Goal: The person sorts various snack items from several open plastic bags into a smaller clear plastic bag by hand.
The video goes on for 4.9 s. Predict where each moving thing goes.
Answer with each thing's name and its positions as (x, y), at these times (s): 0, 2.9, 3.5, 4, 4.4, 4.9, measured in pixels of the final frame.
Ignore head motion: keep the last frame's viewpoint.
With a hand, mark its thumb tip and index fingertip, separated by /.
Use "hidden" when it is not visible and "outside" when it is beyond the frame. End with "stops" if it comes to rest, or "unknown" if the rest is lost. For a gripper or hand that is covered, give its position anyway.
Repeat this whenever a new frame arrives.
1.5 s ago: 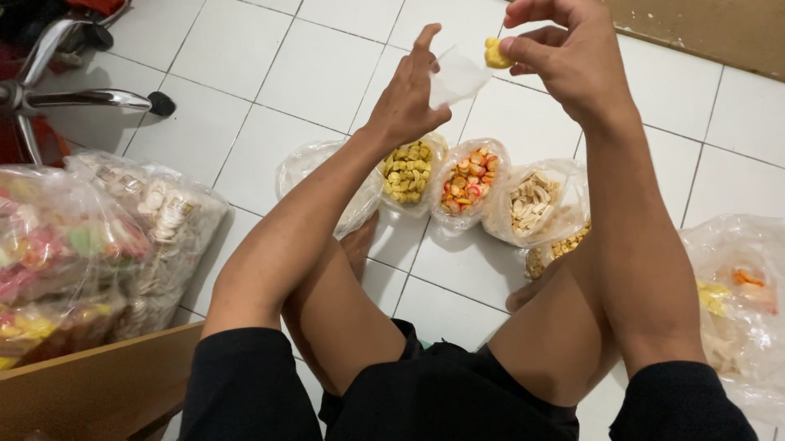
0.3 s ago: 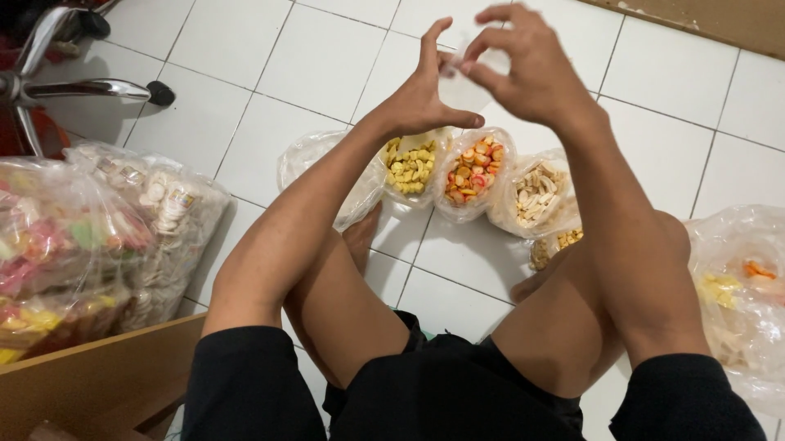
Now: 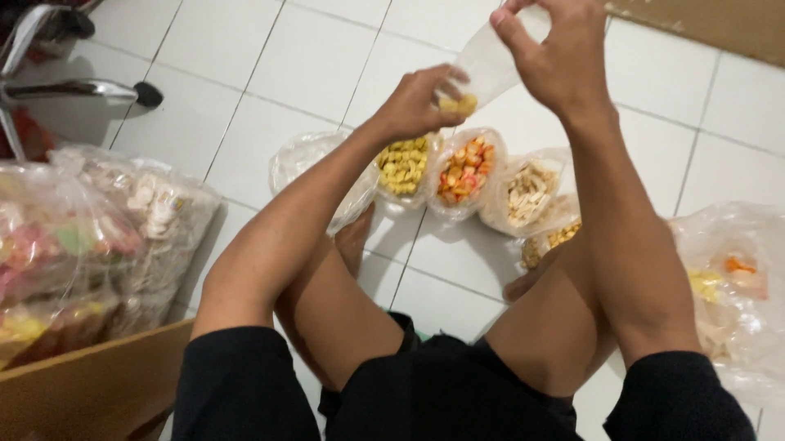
small clear plastic bag: (487, 66) hidden (360, 75) (382, 60) (408, 64) (415, 61)
yellow snack pieces: (457, 105) hidden hidden (364, 89) (389, 102) (393, 102)
yellow snack pieces: hidden hidden hidden hidden (435, 40) (449, 19)
left hand: (462, 125)/(467, 86) (378, 73)/(351, 73) (377, 74)/(358, 68) (387, 104)/(366, 45) (408, 123)/(392, 39) (407, 126)/(391, 39)
right hand: (491, 20)/(504, 25) (380, 187)/(388, 179) (387, 179)/(391, 172) unknown

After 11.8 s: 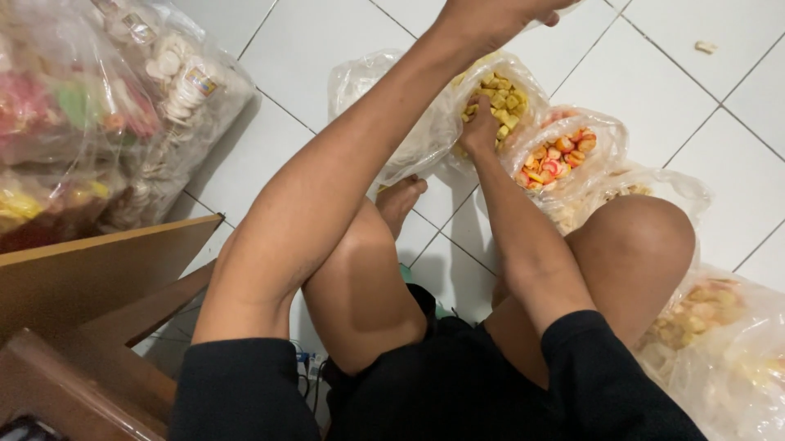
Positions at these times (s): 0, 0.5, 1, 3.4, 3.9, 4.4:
small clear plastic bag: (565, 7) (562, 8) outside hidden hidden (529, 17)
right hand: (451, 114)/(470, 107) (462, 118)/(474, 112) (501, 122)/(511, 116) (468, 150)/(463, 128) (467, 157)/(468, 140) (460, 154)/(467, 141)

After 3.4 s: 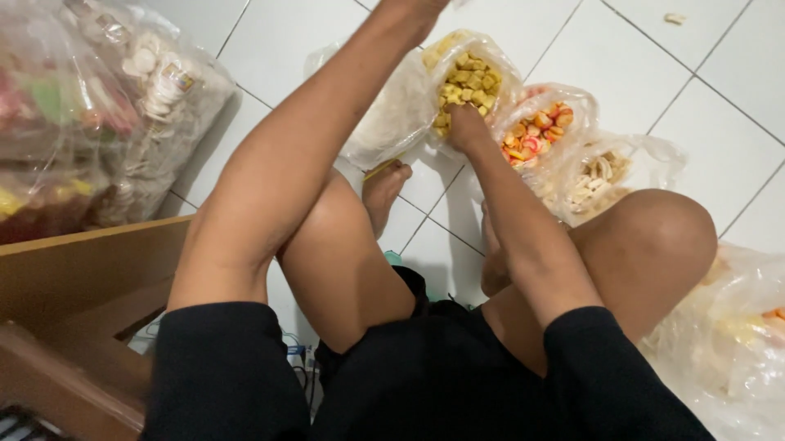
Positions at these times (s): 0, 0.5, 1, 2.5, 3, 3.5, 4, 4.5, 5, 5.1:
small clear plastic bag: hidden hidden outside hidden hidden outside outside (541, 20) (551, 2) (556, 5)
right hand: (450, 131)/(443, 110) (448, 136)/(448, 120) (440, 135)/(447, 121) (451, 116)/(445, 113) (459, 143)/(458, 138) (473, 116)/(475, 102) outside outside outside outside

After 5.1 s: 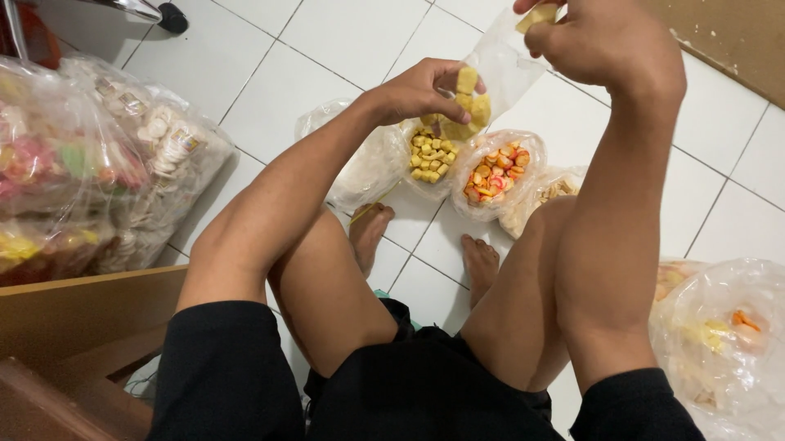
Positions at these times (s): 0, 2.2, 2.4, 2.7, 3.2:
left hand: (467, 120)/(478, 95) (447, 38)/(433, 22) unknown

